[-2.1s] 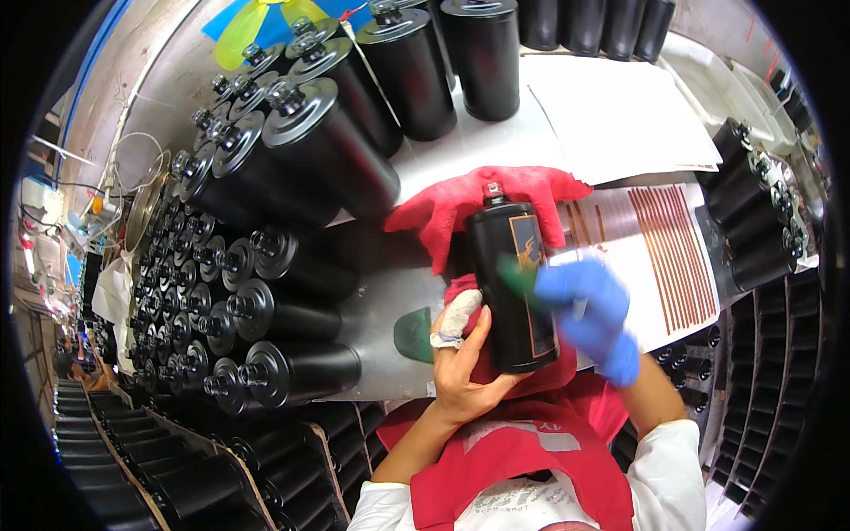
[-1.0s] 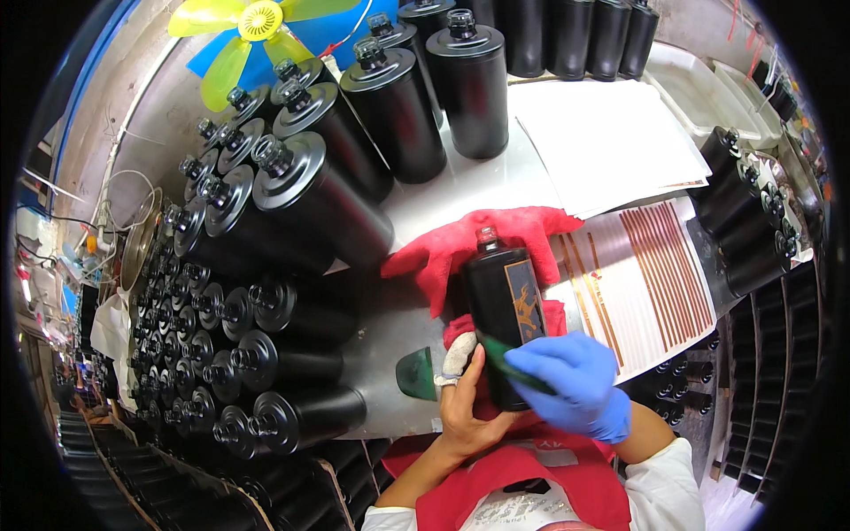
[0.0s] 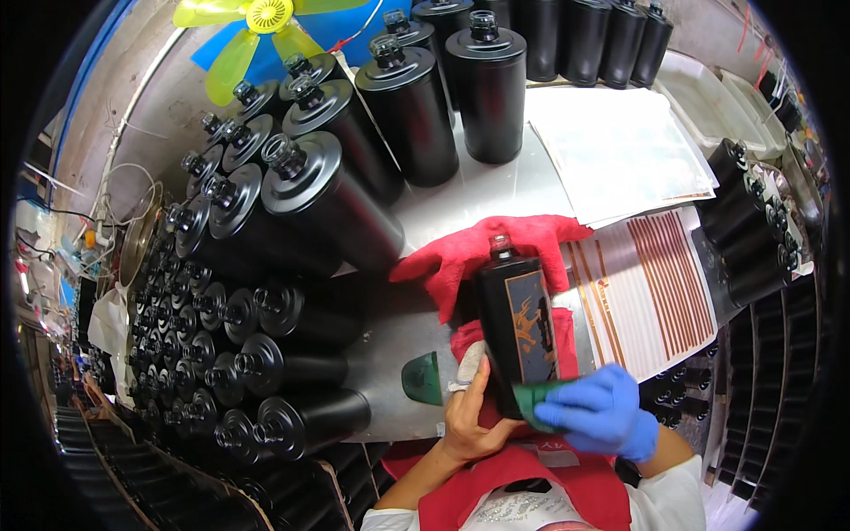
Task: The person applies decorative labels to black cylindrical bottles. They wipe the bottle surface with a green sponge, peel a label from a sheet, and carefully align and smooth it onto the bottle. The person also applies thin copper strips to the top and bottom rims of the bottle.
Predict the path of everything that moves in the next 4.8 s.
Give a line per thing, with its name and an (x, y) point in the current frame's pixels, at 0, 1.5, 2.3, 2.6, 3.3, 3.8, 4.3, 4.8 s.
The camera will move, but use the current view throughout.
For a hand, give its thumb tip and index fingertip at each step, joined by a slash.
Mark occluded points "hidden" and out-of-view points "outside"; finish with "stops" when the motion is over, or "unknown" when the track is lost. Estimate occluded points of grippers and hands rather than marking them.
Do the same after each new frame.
black bottle with decorative label: (518, 328) (486, 337) (528, 332) (513, 322) stops
green squeegee pad: (538, 404) (629, 418) (712, 415) (737, 401) (685, 285) (690, 290) (684, 285) (683, 291)
thin copper strip: (607, 292) (607, 339) (644, 381) (647, 391) (568, 272) (572, 280) stops
left hand: (523, 410)/(483, 357) (513, 407)/(458, 343) (554, 404)/(559, 357) (601, 406)/(603, 407) (473, 287)/(474, 284) stops
right hand: (548, 438)/(533, 429) (640, 377)/(642, 380) (707, 348)/(671, 381) (686, 401)/(687, 365) (657, 235)/(657, 240) (665, 245)/(667, 243) (659, 234)/(662, 242) (662, 246)/(664, 249)

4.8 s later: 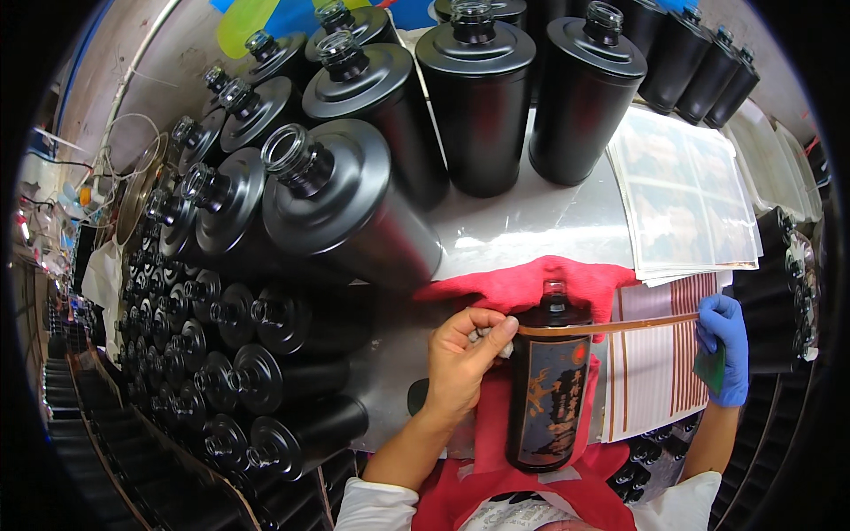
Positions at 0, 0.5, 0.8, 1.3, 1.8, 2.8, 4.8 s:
green squeegee pad: (711, 366) (718, 378) (697, 359) (679, 347) (676, 366) (630, 392) (605, 392)
thin copper strip: (606, 327) (609, 331) (598, 327) (576, 309) (577, 321) (551, 330) (551, 331)
left hand: (512, 324)/(506, 322) (518, 321)/(505, 322) (510, 318)/(498, 321) (556, 459)/(553, 418) (560, 452)/(583, 431) (552, 458)/(549, 431) (547, 325)/(491, 263)
right hand: (704, 315)/(704, 317) (717, 325)/(719, 326) (687, 307)/(687, 313) (665, 297)/(661, 306) (657, 312)/(652, 318) (596, 333)/(590, 335) (574, 331)/(571, 319)

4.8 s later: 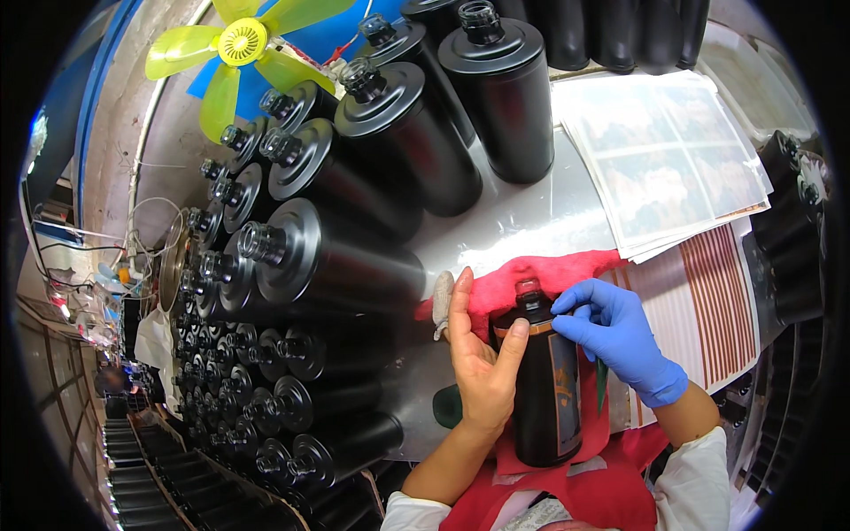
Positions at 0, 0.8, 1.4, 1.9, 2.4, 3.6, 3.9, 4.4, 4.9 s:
black bottle with decorative label: (542, 380) (543, 379) (544, 379) (539, 380) (534, 363) (532, 378) stops
green squeegee pad: (600, 381) (601, 384) (602, 386) (608, 376) (589, 325) (563, 334) (594, 329) (588, 328) (585, 329)
thin copper strip: (534, 328) (537, 327) (537, 327) (529, 329) (527, 325) (513, 328) (532, 322) stops
left hand: (526, 323)/(467, 275) (526, 321)/(468, 275) (517, 331)/(467, 276) (546, 330)/(465, 276) (571, 438)/(576, 405) (577, 454)/(591, 435) (551, 451)/(556, 441) (528, 444)/(541, 431) (537, 440)/(546, 417)
right hand: (558, 324)/(555, 312) (556, 326)/(553, 311) (557, 326)/(554, 312) (580, 307)/(577, 302) (602, 333)/(609, 284) (576, 325)/(582, 285) (598, 316)/(602, 284) (592, 315)/(598, 283) (589, 314)/(594, 282)

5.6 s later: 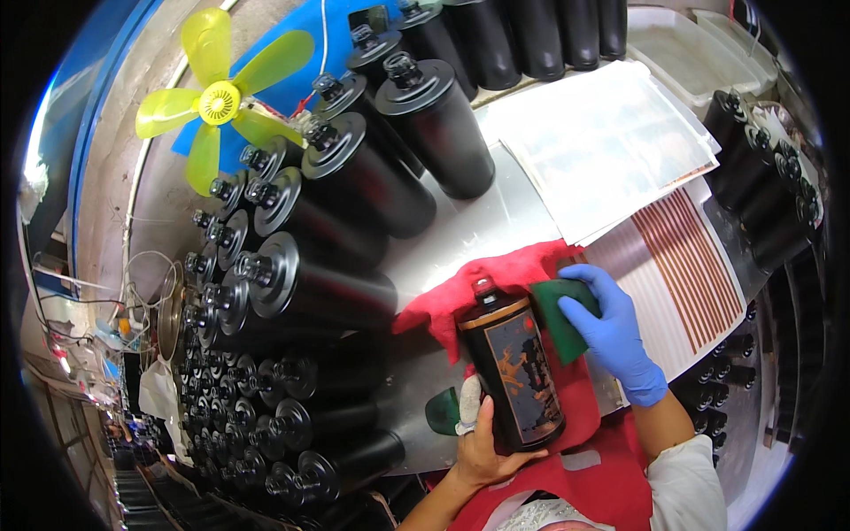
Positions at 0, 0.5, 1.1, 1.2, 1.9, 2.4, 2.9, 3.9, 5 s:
black bottle with decorative label: (511, 369) (505, 371) (507, 371) (512, 366) (505, 380) (511, 382) (511, 382) (511, 382) (492, 360)
green squeegee pad: (564, 316) (581, 389) (584, 388) (588, 384) (617, 303) (629, 339) hidden hidden (691, 402)
thin copper strip: (495, 315) (490, 318) (493, 316) (495, 310) (476, 328) (481, 323) (481, 323) (481, 323) (474, 294)
left hand: (539, 456)/(482, 400) (461, 321)/(419, 301) (482, 313)/(425, 295) (475, 309)/(425, 292) (516, 404)/(451, 366) (487, 451)/(485, 412) (554, 473)/(574, 421) (552, 463)/(557, 405) (512, 428)/(468, 394)
right hand: (570, 304)/(570, 278) (564, 348)/(569, 363) (567, 353)/(570, 362) (569, 348)/(572, 358) (625, 274)/(603, 275) (641, 317)/(620, 293) (576, 427)/(569, 419) (628, 385)/(625, 381) (705, 357)/(698, 363)

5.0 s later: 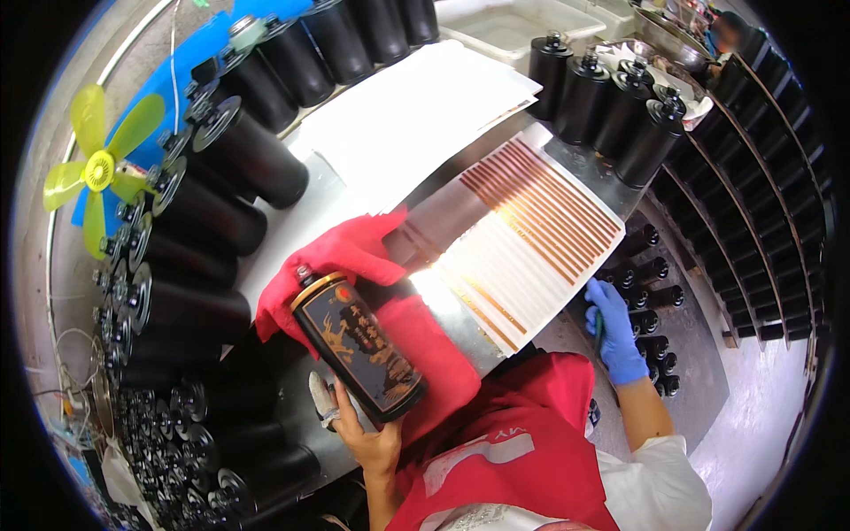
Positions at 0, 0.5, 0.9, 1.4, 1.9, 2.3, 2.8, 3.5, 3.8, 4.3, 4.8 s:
green squeegee pad: (598, 329) (611, 347) (627, 338) (579, 454) (584, 325) (587, 312) (588, 300) (579, 275) (577, 283) (574, 299) (556, 341)
thin copper strip: (317, 287) (325, 279) (314, 284) (298, 292) (298, 292) (298, 292) (298, 292) (298, 292) (298, 292) (304, 287) (312, 280)
thin copper strip: (521, 235) (550, 255) (536, 269) (458, 478) (450, 376) (455, 368) (460, 356) (474, 319) (483, 317) (469, 344) (451, 374)
left hand: (401, 406)/(338, 380) (404, 394)/(348, 369) (411, 404)/(343, 375) (465, 481)/(465, 467) (396, 427)/(391, 424) (392, 414)/(387, 419) (407, 404)/(377, 396) (426, 375)/(395, 361) (417, 383)/(377, 369) (437, 389)/(368, 356) (421, 390)/(368, 351)
right hand: (592, 281)/(589, 290) (595, 306)/(590, 292) (602, 274)/(586, 279) (515, 444)/(509, 429) (533, 304)/(539, 305) (540, 287)/(543, 291) (540, 277)/(548, 282) (527, 260)/(530, 260) (537, 258)/(547, 259) (524, 283)/(532, 283) (511, 332)/(514, 327)

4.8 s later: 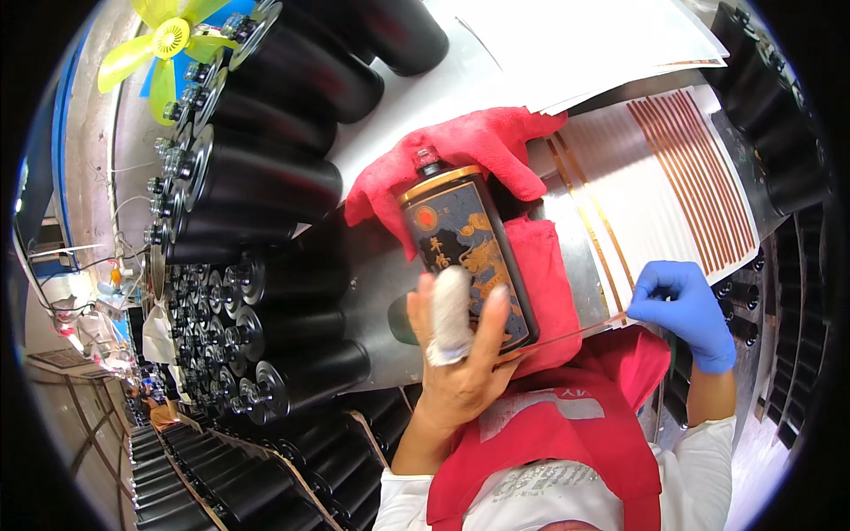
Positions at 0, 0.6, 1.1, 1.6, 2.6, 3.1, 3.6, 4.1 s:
green squeegee pad: (671, 348) (655, 361) (646, 396) (579, 391) (620, 375) (601, 399) (613, 388) (606, 402)
thin copper strip: (560, 340) (540, 351) (533, 364) (490, 361) (524, 354) (503, 362) stops
left hand: (516, 340)/(481, 284) (512, 349)/(446, 294) (530, 353)/(487, 289) (504, 350)/(425, 294) (518, 341)/(448, 288) (521, 349)/(452, 286) (524, 341)/(471, 283) (525, 367)/(480, 284)
right hand: (633, 315)/(638, 311) (606, 325)/(613, 320) (593, 353)/(605, 349) (530, 353)/(542, 346) (570, 332)/(580, 329) (543, 363)/(549, 357) (555, 349)/(555, 344) (546, 363)/(548, 356)

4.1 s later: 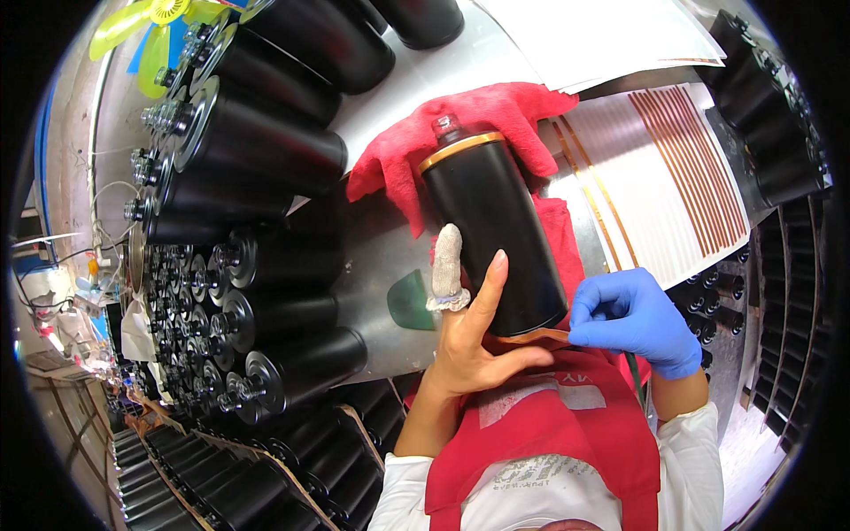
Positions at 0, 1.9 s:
green squeegee pad: (635, 373) (613, 366)
left hand: (544, 346)/(504, 256) (525, 353)/(459, 276)
right hand: (573, 337)/(573, 330) (559, 326)/(565, 315)

